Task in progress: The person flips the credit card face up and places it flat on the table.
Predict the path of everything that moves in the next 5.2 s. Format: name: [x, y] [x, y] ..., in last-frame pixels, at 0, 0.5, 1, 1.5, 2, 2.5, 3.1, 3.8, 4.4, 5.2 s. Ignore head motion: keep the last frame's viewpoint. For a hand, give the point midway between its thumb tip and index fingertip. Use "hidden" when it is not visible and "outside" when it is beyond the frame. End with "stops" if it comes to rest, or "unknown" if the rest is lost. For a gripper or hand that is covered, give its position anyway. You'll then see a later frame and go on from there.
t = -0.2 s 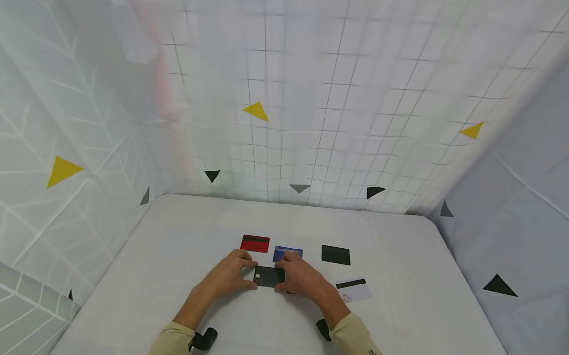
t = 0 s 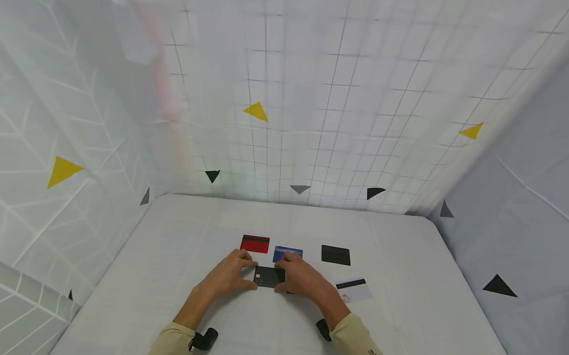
dark gray chip card: [269, 277] [255, 268] stops
left hand: [263, 277] [267, 275] [287, 271] [309, 278] [329, 288] [339, 292] [345, 293] [345, 291] [345, 290] [343, 286]
right hand: [280, 279] [280, 277] [300, 273] [332, 272] [357, 279] [361, 286] stops

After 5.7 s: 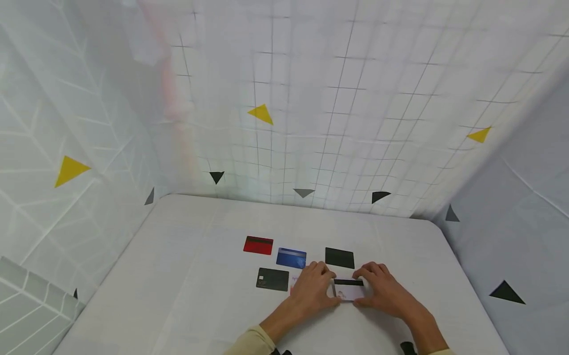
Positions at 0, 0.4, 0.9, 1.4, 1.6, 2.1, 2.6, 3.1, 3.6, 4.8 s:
white card with pink floral print and black stripe: [349, 289] [340, 285] [331, 283] [323, 279] [322, 280] [319, 279] [317, 280] stops
left hand: [344, 288] [334, 284] [325, 283] [316, 280] [314, 281] [313, 281] [312, 283] [313, 285] [315, 287] [320, 286]
right hand: [358, 292] [350, 286] [341, 284] [333, 280] [331, 280] [328, 279] [324, 280] [320, 280] [318, 280] [316, 278]

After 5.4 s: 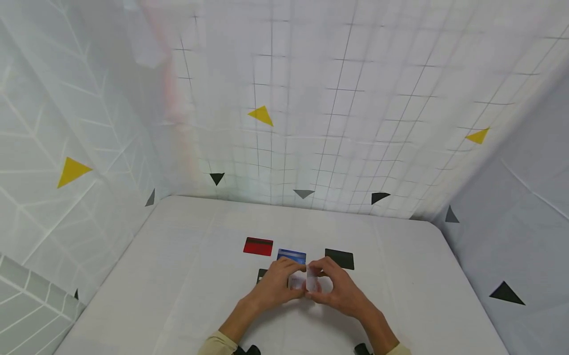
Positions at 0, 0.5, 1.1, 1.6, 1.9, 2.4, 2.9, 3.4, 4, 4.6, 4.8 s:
white card with pink floral print and black stripe: [311, 279] [313, 280] [313, 281] [313, 281] [313, 283] [312, 291] [311, 303] [309, 306] stops
left hand: [314, 281] [314, 282] [315, 282] [313, 283] [311, 284] [309, 291] [306, 304] [303, 309] stops
right hand: [312, 281] [313, 283] [313, 283] [314, 285] [316, 287] [318, 294] [319, 306] [320, 310] stops

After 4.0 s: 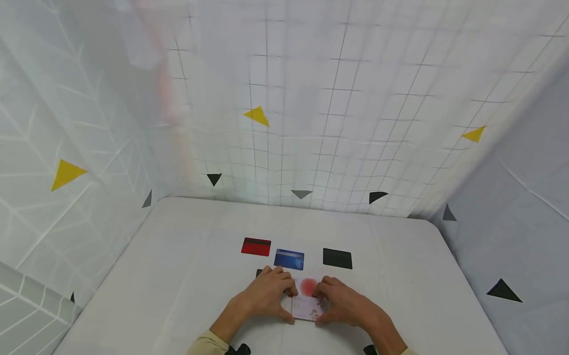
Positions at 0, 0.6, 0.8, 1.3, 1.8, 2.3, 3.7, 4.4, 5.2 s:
left hand: [301, 310] [300, 310] [300, 311] [300, 312] [300, 299] [296, 280] [285, 256] stops
right hand: [319, 311] [318, 310] [318, 312] [318, 313] [317, 303] [316, 284] [308, 260] stops

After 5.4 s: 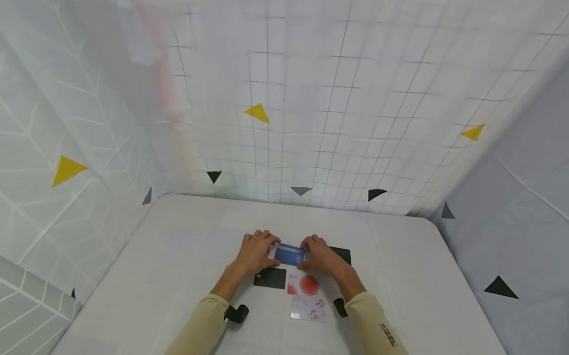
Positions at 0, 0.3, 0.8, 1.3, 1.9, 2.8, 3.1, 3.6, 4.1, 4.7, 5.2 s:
blue credit card: [289, 254] [289, 255] [291, 255] [293, 254] [294, 255] [292, 254] [292, 255] [293, 255] [294, 252] [301, 254] [301, 258]
left hand: [286, 253] [286, 254] [288, 254] [288, 253] [289, 256] [291, 260] [295, 262] [296, 262] [297, 260] stops

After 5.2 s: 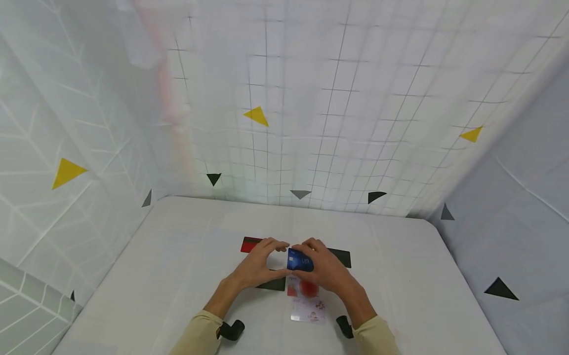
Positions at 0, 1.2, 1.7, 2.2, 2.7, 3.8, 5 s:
left hand: [296, 260] [293, 268] [289, 269] [287, 268] [289, 265] [287, 260] [286, 261]
right hand: [297, 261] [300, 270] [303, 273] [303, 272] [304, 268] [300, 263] [299, 264]

